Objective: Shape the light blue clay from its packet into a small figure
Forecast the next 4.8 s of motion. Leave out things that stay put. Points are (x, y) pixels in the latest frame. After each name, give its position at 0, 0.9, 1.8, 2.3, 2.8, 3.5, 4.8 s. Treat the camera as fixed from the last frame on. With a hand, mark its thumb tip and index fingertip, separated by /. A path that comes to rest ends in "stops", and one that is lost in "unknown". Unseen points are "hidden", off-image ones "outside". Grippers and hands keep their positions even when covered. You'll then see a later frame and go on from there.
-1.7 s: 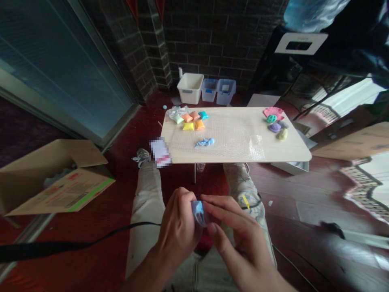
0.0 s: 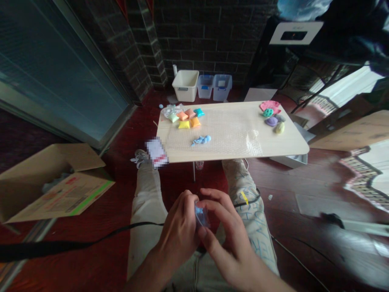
clear plastic packet of light blue clay: (201, 216) (201, 215) (198, 225) (201, 227) (205, 228) (204, 219) (201, 209)
left hand: (196, 216)/(201, 208) (204, 215)/(202, 206) (206, 227)/(206, 217) (192, 227)/(208, 209) (199, 230)/(210, 214) (190, 221)/(207, 202) (197, 209)/(190, 228)
right hand: (204, 232)/(198, 208) (204, 246)/(201, 204) (212, 226)/(201, 222) (202, 236)/(195, 225) (208, 229)/(201, 222) (213, 212)/(210, 214) (214, 221)/(220, 225)

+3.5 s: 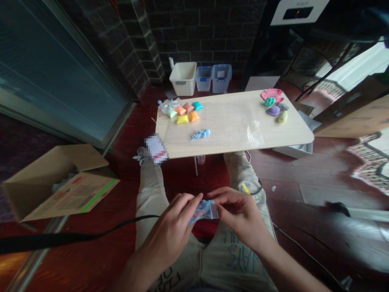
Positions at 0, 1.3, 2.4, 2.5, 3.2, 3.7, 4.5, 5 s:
clear plastic packet of light blue clay: (204, 212) (199, 202) (196, 201) (196, 202) (198, 202) (201, 202) (200, 216) (196, 208)
left hand: (190, 214)/(206, 195) (195, 202)/(189, 221) (196, 203)/(193, 222) (198, 203)/(194, 222) (201, 206)/(196, 229) (198, 204)/(195, 225) (201, 214)/(198, 226) (196, 206)/(197, 219)
right hand: (212, 205)/(209, 207) (212, 213)/(219, 217) (209, 219)/(215, 213) (208, 220)/(218, 218) (205, 217)/(212, 220) (211, 216)/(218, 216) (213, 247)/(198, 223) (204, 239)/(194, 213)

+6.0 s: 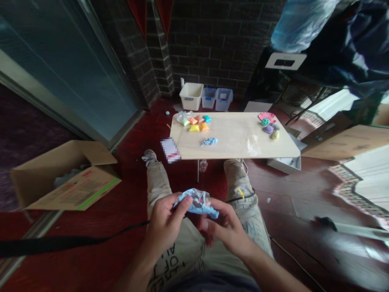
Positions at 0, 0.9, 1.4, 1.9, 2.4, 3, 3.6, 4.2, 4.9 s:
clear plastic packet of light blue clay: (196, 203) (158, 210) (166, 197) (172, 186) (183, 170) (191, 150) (194, 125) (207, 128) (208, 132)
small piece of light blue clay: hidden hidden (188, 221) (225, 184) (236, 170) hidden hidden hidden hidden
left hand: (190, 196)/(193, 209) (150, 204)/(153, 221) (162, 190)/(160, 208) (169, 182)/(163, 196) (181, 167)/(175, 179) (188, 145)/(187, 159) (195, 124)/(191, 134) (207, 128)/(206, 136) (211, 137)/(210, 140)
right hand: (201, 224)/(198, 207) (165, 232)/(166, 220) (171, 228)/(179, 232) (224, 190)/(224, 187) (232, 163)/(233, 167) (215, 131)/(217, 128) (209, 140)/(207, 140) (218, 125)/(218, 126) (210, 131)/(210, 132)

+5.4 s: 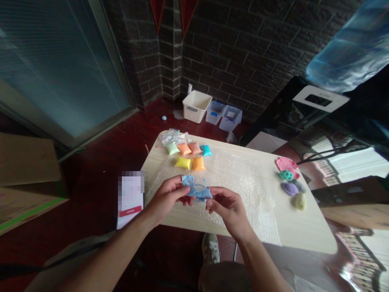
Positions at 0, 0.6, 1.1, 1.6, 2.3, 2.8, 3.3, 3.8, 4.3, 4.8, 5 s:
left hand: (193, 187)/(194, 187) (196, 193)/(189, 196) (196, 192)/(195, 202) (195, 191)/(193, 203) (196, 198)/(195, 202) (198, 202)/(198, 207) (195, 198)/(194, 204) (191, 198)/(191, 202) (192, 200)/(194, 205) (196, 194)/(192, 197) (197, 191)/(196, 197)
right hand: (207, 203)/(207, 191) (207, 202)/(200, 195) (204, 206)/(194, 196) (204, 206)/(193, 198) (202, 202)/(198, 199) (203, 201)/(199, 202) (207, 200)/(206, 197) (199, 205)/(195, 198) (199, 200)/(198, 200) (198, 200)/(196, 199) (197, 202)/(199, 197)

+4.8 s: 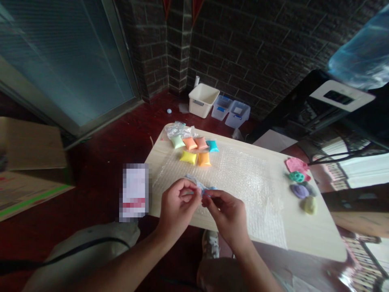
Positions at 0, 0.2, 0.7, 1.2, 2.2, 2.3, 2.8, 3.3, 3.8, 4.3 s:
clear plastic packet of light blue clay: (197, 184) (201, 183) (201, 184) (205, 185) (202, 191) (205, 188) (204, 192) (208, 197) (207, 199) (201, 193)
left hand: (202, 191)/(198, 194) (204, 188)/(202, 194) (204, 196)/(204, 199) (207, 192)/(209, 194) (198, 201)/(201, 204) (200, 199)/(201, 202) (203, 195)/(201, 199) (208, 197)/(209, 202) (207, 196)/(206, 202) (202, 191)/(198, 194)
right hand: (205, 198)/(202, 196) (203, 199)/(205, 195) (208, 196)/(205, 196) (213, 192)/(212, 199) (207, 198)/(204, 205) (207, 196)/(205, 206) (208, 194)/(210, 204) (209, 199)/(214, 205) (213, 190)/(210, 203) (198, 201)/(203, 196)

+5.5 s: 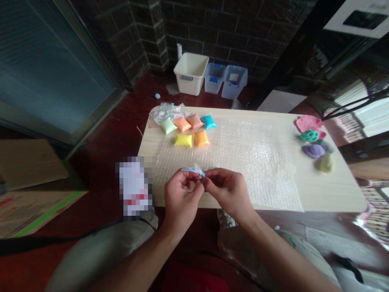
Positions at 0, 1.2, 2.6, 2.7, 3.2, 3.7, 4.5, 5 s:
clear plastic packet of light blue clay: (195, 172) (198, 173) (199, 185) (199, 185) (201, 179) (199, 184) (194, 185) (194, 183)
left hand: (206, 179)/(199, 177) (204, 176)/(193, 168) (207, 186)/(193, 181) (208, 187)/(193, 182) (205, 181)/(191, 175) (206, 185)/(193, 176) (201, 184)/(189, 174) (200, 180)/(187, 172)
right hand: (200, 182)/(201, 178) (208, 179)/(203, 173) (207, 189)/(203, 190) (208, 188)/(203, 190) (208, 186)/(198, 183) (207, 192)/(200, 191) (205, 192)/(198, 193) (206, 188)/(198, 187)

